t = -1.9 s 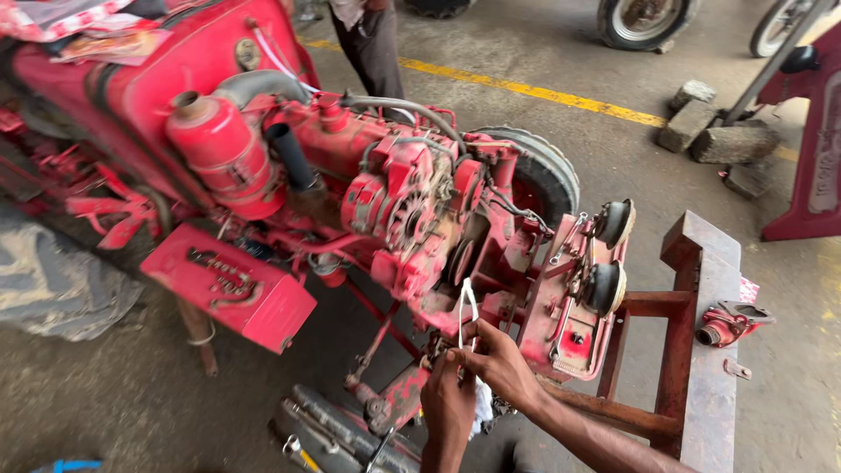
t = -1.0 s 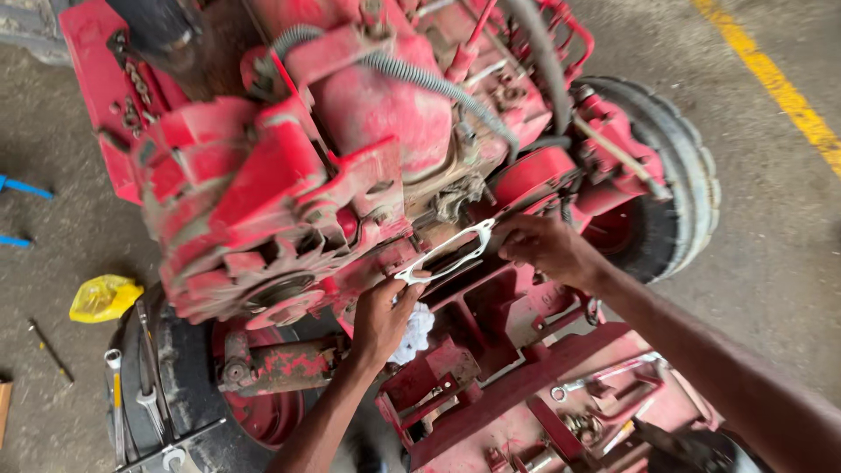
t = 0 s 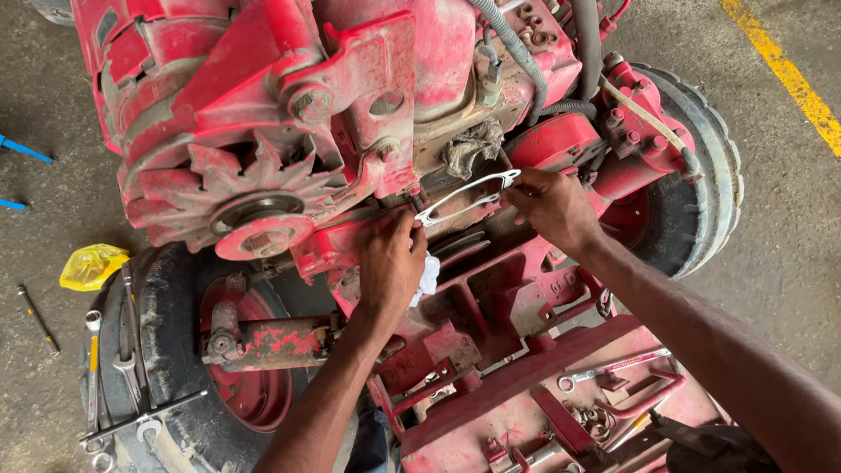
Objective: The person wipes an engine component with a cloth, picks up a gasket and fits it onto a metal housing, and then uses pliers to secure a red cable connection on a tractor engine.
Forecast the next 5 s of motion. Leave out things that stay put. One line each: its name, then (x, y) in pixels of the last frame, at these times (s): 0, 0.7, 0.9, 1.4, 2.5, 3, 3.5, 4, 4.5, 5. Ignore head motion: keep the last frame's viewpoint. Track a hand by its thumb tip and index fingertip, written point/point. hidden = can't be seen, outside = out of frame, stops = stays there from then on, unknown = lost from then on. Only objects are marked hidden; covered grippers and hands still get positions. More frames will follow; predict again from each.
gasket, white on one side and dark on the other: (468, 198) (465, 190) (468, 190) (469, 191) (464, 185) (460, 187) (440, 189) (436, 189) (472, 178) (487, 176)
white cloth: (426, 277) (425, 277) (427, 275) (426, 272) (425, 258) (423, 258) (420, 256) (422, 253) (428, 252) (435, 255)
left hand: (420, 230)/(415, 226) (424, 221)/(416, 221) (426, 221)/(417, 221) (424, 219)/(416, 216) (426, 215)/(413, 204) (415, 210)/(411, 203) (412, 216)/(406, 207) (412, 212)/(408, 206) (414, 208)/(412, 207) (422, 212)/(419, 209)
right hand: (508, 195)/(507, 196) (502, 187)/(502, 187) (503, 185)/(503, 187) (507, 179)/(509, 187) (511, 173)/(524, 168) (493, 188)/(520, 167) (447, 199)/(447, 188) (432, 205)/(429, 193) (439, 202)/(433, 194) (447, 207)/(444, 192)

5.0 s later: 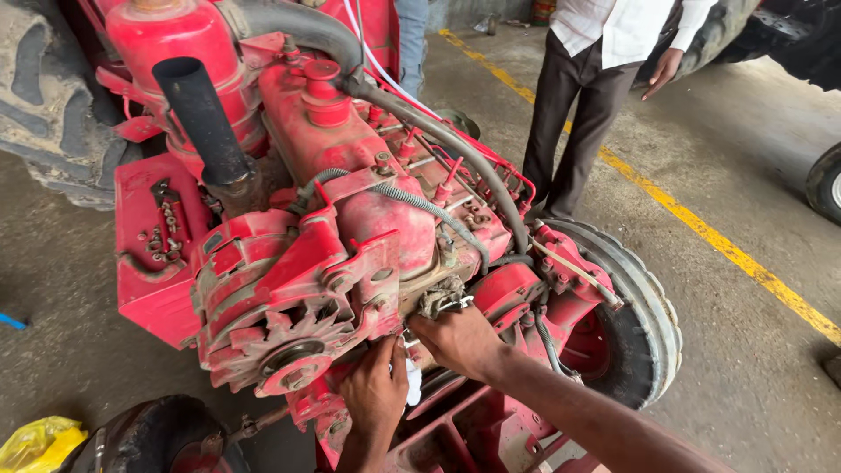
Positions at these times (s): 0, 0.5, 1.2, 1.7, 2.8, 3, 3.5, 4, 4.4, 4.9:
gasket, white on one side and dark on the other: (449, 309) (454, 309) (430, 322) (432, 319) (432, 318) (434, 318) (430, 316) (433, 315) (429, 321) (434, 327)
white cloth: (413, 382) (408, 384) (397, 392) (398, 392) (400, 390) (398, 386) (398, 379) (398, 387) (398, 387) (400, 406)
right hand: (420, 338)/(415, 325) (424, 332)/(419, 321) (466, 309)/(471, 304) (459, 330)/(457, 326) (412, 338)/(407, 342) (410, 337)/(404, 342) (407, 336)/(403, 341) (407, 337)/(401, 336) (449, 341)/(446, 326) (471, 319)/(476, 309)

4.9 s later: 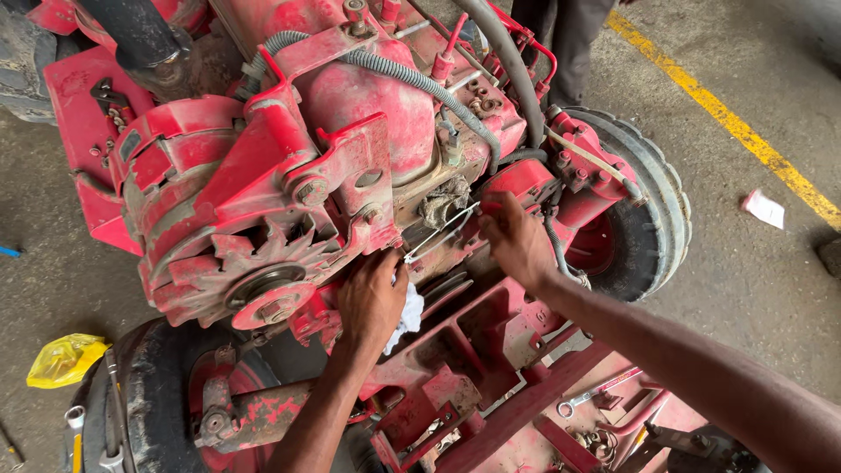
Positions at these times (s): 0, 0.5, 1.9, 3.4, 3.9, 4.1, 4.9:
gasket, white on one side and dark on the other: (442, 233) (445, 250) outside outside outside outside outside
white cloth: (407, 315) (411, 327) outside outside stops
left hand: (405, 266)/(398, 255) (407, 280)/(400, 279) outside outside outside outside outside
right hand: (483, 222)/(488, 211) (488, 230)/(488, 228) outside outside outside outside outside

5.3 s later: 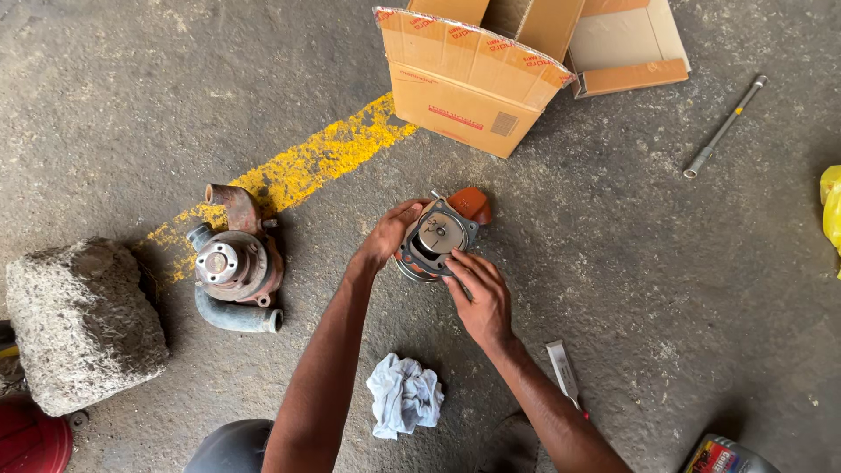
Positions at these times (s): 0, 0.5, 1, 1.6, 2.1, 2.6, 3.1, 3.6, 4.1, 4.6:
gasket, white on one side and dark on the other: (439, 236) (440, 228) (439, 225) (440, 225) (446, 226) (451, 222) (449, 223) stops
orange water pump housing: (442, 235) (443, 228) (443, 223) (444, 223) (450, 220) stops
left hand: (418, 203)/(435, 204) (421, 196)/(437, 197) (425, 206)/(431, 191) (428, 202)/(435, 190) (436, 207)/(441, 188) (440, 211)/(450, 182) (440, 212)/(456, 179) (439, 211)/(457, 185) (436, 212)/(454, 189) (436, 211)/(458, 192)
right hand: (450, 281)/(451, 262) (444, 269)/(448, 251) (443, 265)/(454, 239) (450, 258)/(478, 217) (456, 264)/(482, 217) (457, 265)/(481, 226) (448, 268)/(477, 232) stops

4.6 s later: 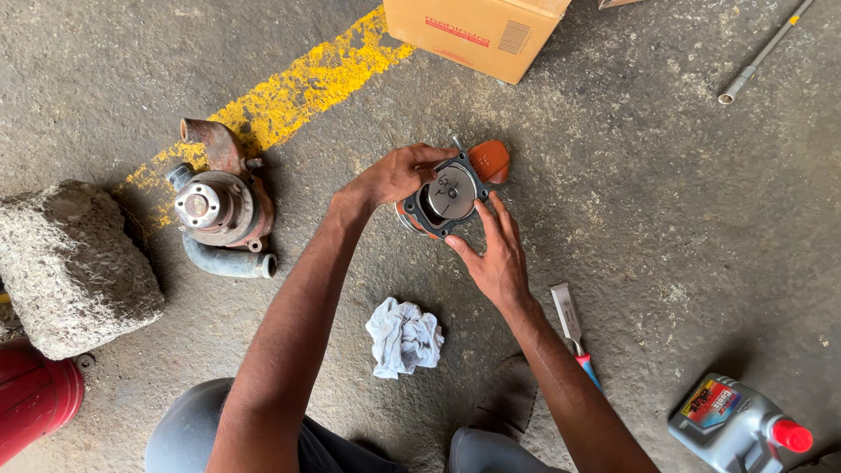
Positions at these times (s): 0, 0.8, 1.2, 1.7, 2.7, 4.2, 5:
right hand: (450, 241)/(480, 202) (445, 238)/(474, 201) (446, 237)/(475, 200) (445, 237)/(473, 199) (440, 237)/(475, 193) (465, 218)/(462, 220) (462, 216)/(463, 217)

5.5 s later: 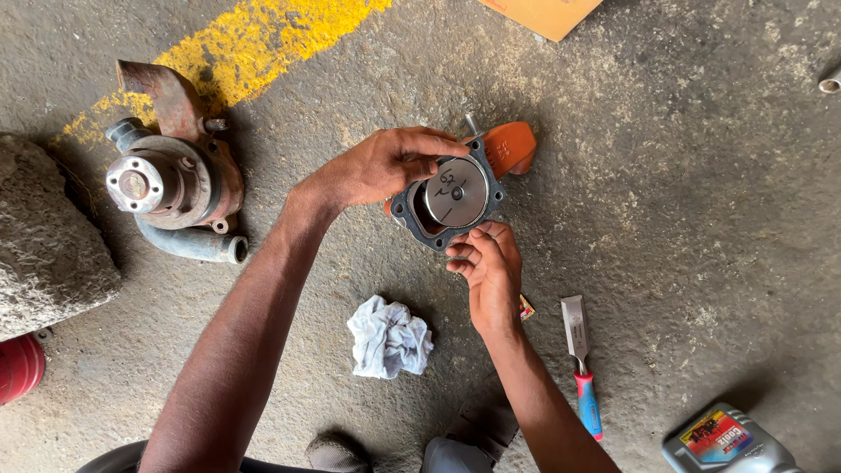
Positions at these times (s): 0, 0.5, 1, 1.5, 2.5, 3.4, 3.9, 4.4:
gasket, white on one side and dark on the other: (448, 196) (449, 194) (448, 193) (465, 213) (335, 450) hidden hidden hidden
white cloth: (389, 338) (389, 338) (389, 338) (389, 338) outside hidden hidden hidden
left hand: (437, 171)/(467, 157) (439, 169)/(469, 154) (436, 170)/(468, 137) (440, 177)/(448, 154) outside/(332, 420) unknown
right hand: (479, 234)/(477, 229) (478, 226)/(477, 225) (480, 219)/(483, 224) (514, 233)/(520, 233) outside unknown

